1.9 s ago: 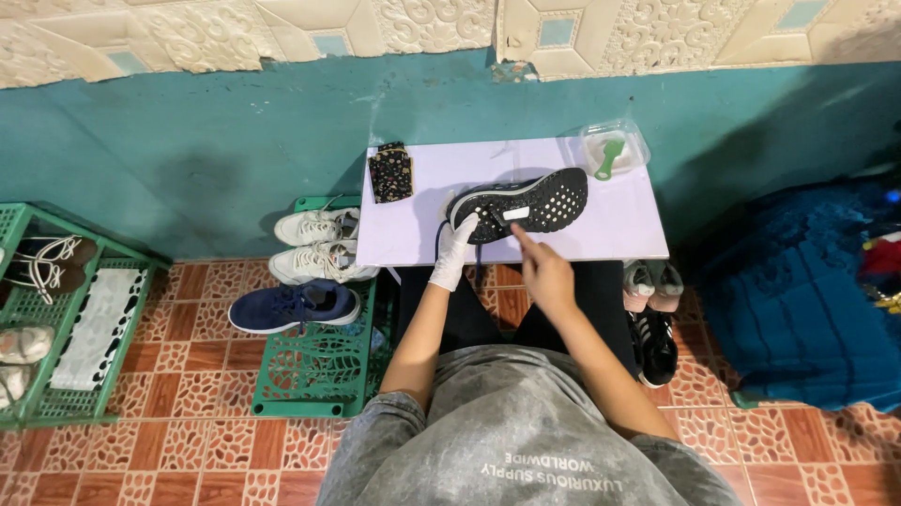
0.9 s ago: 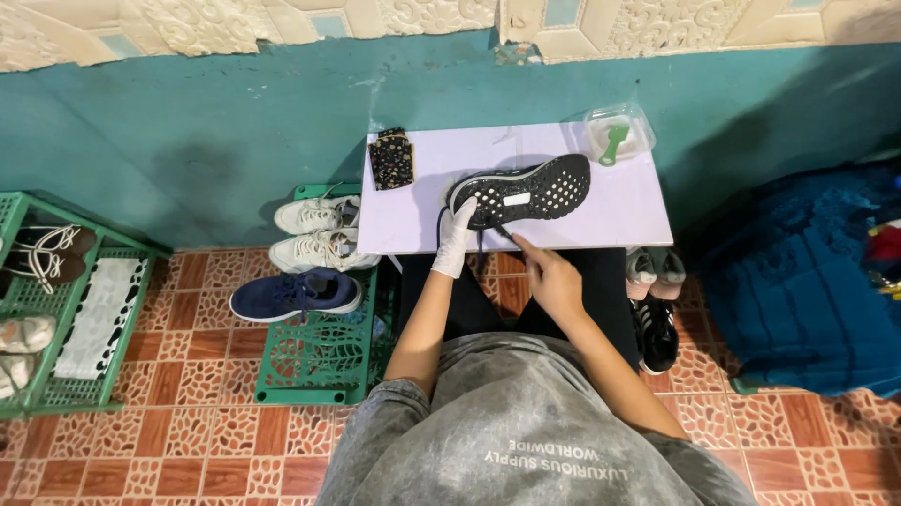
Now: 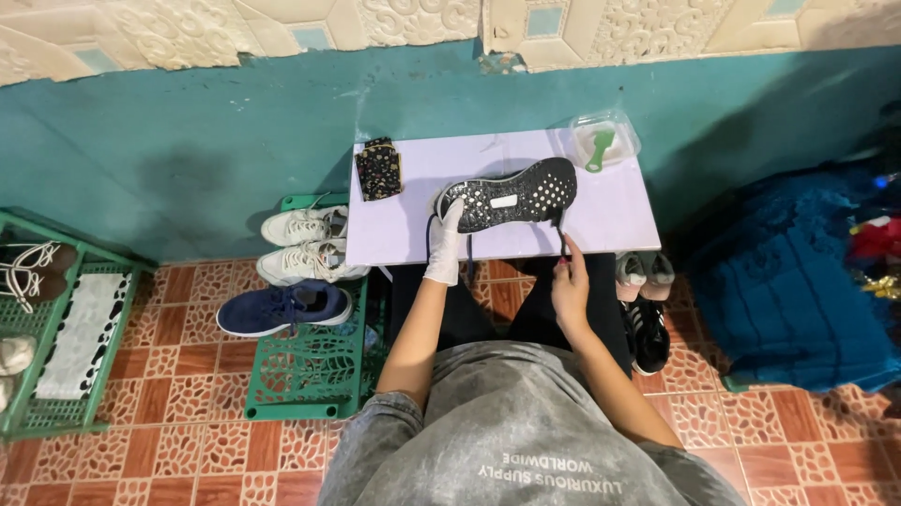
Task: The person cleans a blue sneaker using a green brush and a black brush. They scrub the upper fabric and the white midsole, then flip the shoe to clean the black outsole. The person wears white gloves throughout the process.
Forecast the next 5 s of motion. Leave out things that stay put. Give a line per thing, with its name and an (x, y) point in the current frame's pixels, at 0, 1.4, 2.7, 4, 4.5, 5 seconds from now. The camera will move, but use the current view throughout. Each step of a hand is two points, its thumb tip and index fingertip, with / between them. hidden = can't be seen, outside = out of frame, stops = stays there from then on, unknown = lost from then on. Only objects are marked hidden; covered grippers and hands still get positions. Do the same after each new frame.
black brush: (560, 233) (523, 233) (538, 229) (596, 136) (629, 153) (561, 217)
left hand: (467, 195)/(450, 191) (472, 202)/(453, 196) (469, 203)/(450, 195) (499, 209)/(508, 170) (515, 206)/(515, 165) (495, 235)/(504, 191)
right hand: (560, 262)/(559, 234) (538, 262)/(529, 235) (538, 253)/(536, 235) (607, 142)/(600, 138) (637, 172)/(636, 166) (571, 246)/(562, 221)

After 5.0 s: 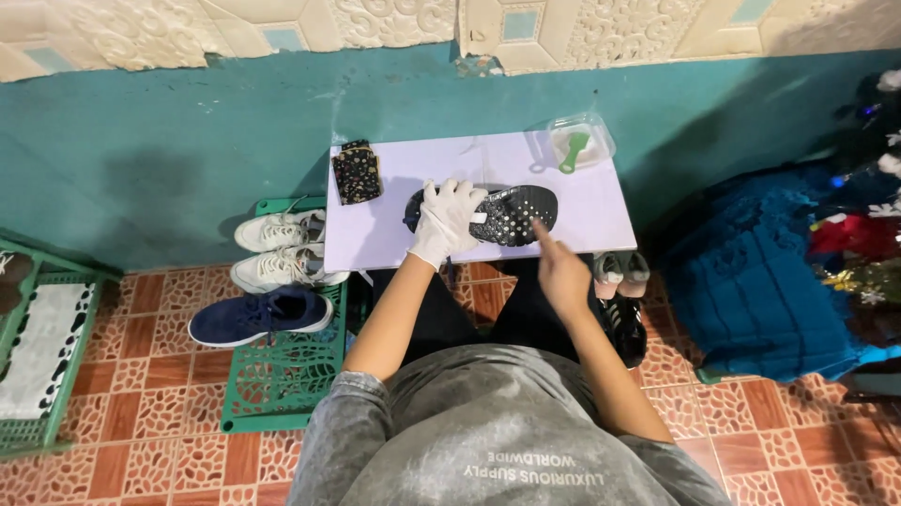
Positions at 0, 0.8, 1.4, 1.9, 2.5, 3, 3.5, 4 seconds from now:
black brush: (534, 222) (524, 222) (556, 221) (550, 225) (507, 242) (526, 244) (514, 252) (528, 246)
left hand: (469, 241)/(477, 196) (472, 241)/(475, 199) (477, 235)/(477, 196) (485, 226)/(480, 192) stops
right hand: (544, 252)/(535, 227) (539, 252)/(528, 228) (560, 248)/(552, 221) (558, 259)/(551, 231) (528, 270)/(517, 246) (545, 273)/(536, 247) (533, 286)/(519, 258) (548, 267)/(540, 274)

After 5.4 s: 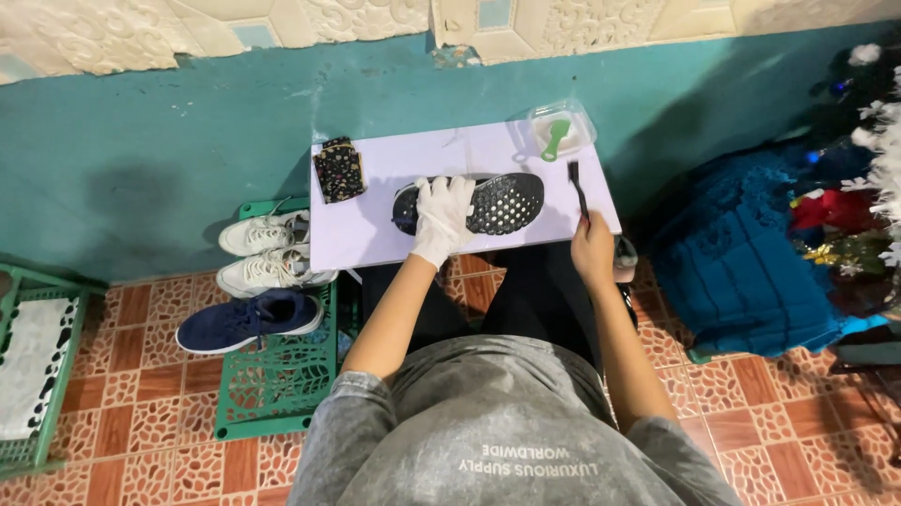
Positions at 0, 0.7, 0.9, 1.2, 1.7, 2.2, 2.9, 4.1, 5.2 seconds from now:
blue sneaker with black outsole: (469, 205) (462, 206) (464, 211) (461, 217) (459, 215) (455, 220) (452, 219) (450, 215) (452, 211)
black brush: (580, 194) (567, 113) (578, 149) (588, 166) (549, 230) (527, 206) (521, 219) (528, 217) (533, 212)
left hand: (471, 224)/(467, 185) (502, 236)/(499, 167) (502, 236)/(503, 168) (502, 249)/(501, 183) (509, 219)/(491, 194) (505, 196)/(489, 199) (498, 196)/(486, 203) (507, 206)/(483, 200) (509, 201)/(487, 197)
right hand: (582, 215)/(577, 216) (579, 144)/(575, 123) (590, 179)/(587, 152) (597, 194)/(597, 174) (558, 249)/(553, 235) (539, 241)/(533, 210) (528, 247)/(522, 218) (532, 243)/(530, 218) (535, 240)/(535, 214)

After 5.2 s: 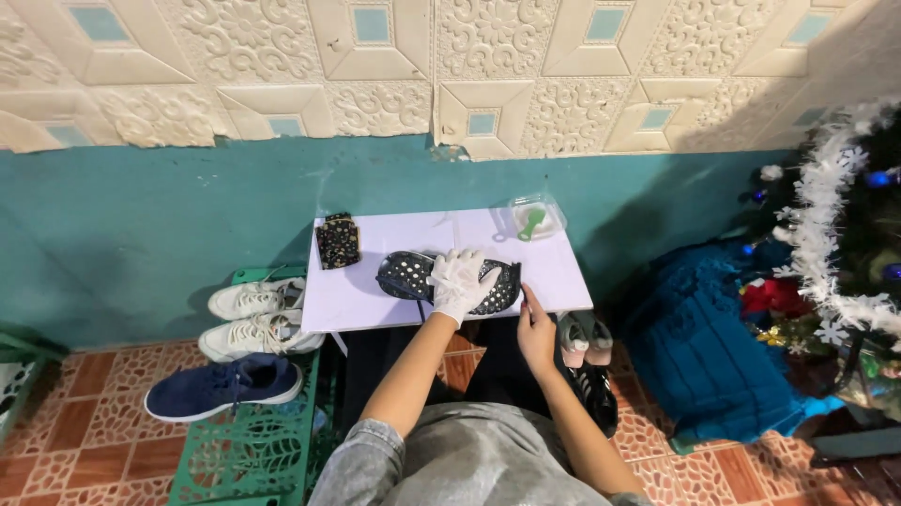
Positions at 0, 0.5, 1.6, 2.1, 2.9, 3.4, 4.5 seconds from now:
black brush: (521, 284) (514, 310) (527, 297) (532, 292) (512, 324) (513, 323) (529, 294)
right hand: (523, 309)/(523, 286) (520, 343)/(517, 317) (532, 319)/(530, 297) (536, 309)/(534, 290) (517, 347)/(518, 323) (516, 345)/(518, 324) (532, 314)/(529, 293)

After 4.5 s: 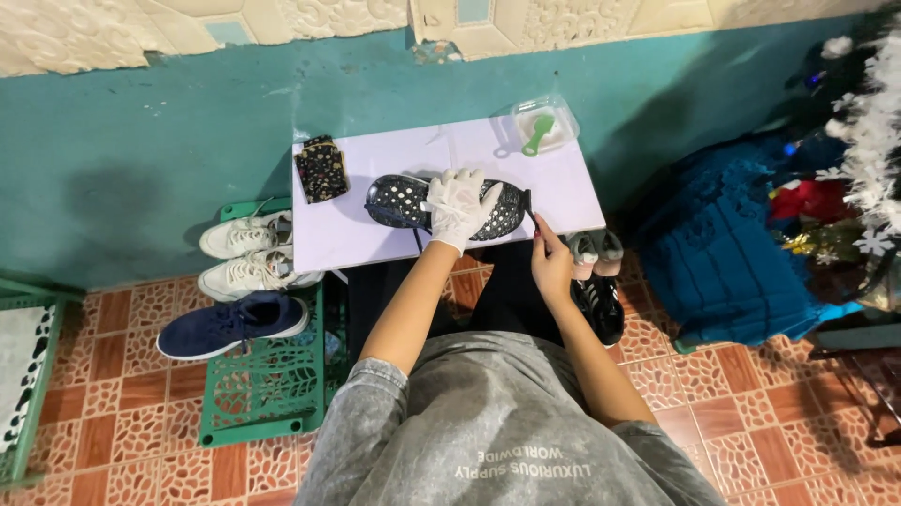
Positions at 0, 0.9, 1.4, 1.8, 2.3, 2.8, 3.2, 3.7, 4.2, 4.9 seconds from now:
black brush: (532, 215) (528, 205) (502, 203) (465, 222) (476, 215) (505, 194) (481, 230) (489, 237) (511, 237) (472, 239)
left hand: (500, 186)/(479, 185) (461, 185)/(449, 177) (415, 210)/(401, 184) (429, 228)/(417, 197) (423, 234)/(400, 194) (419, 235)/(390, 192) (410, 224)/(392, 194) (413, 227)/(396, 196) (406, 225)/(397, 200) (412, 233)/(400, 203)
right hand: (536, 237)/(533, 214) (534, 231)/(528, 207) (511, 236)/(505, 205) (486, 253)/(476, 219) (486, 254)/(477, 215) (507, 230)/(502, 195) (485, 250)/(481, 229) (497, 253)/(489, 263) (507, 257)/(494, 272) (486, 250)/(498, 262)

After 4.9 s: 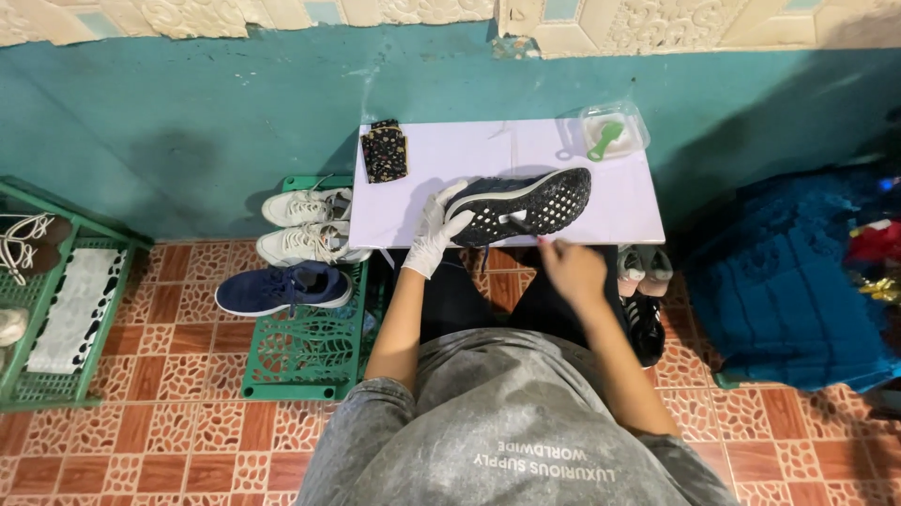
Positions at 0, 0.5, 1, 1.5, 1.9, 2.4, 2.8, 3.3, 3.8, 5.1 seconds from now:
black brush: (528, 231) (552, 223) (560, 223) (561, 228) (571, 227) (569, 224) (572, 220) (574, 226) (572, 225) (644, 126)
right hand: (541, 243)/(551, 257) (545, 226)/(561, 223) (554, 223)/(570, 222) (552, 228)/(568, 227) (561, 226)/(577, 227) (560, 226)/(574, 227) (540, 230)/(553, 229) (564, 228)/(578, 227) (558, 227)/(573, 230) (660, 155)/(659, 121)

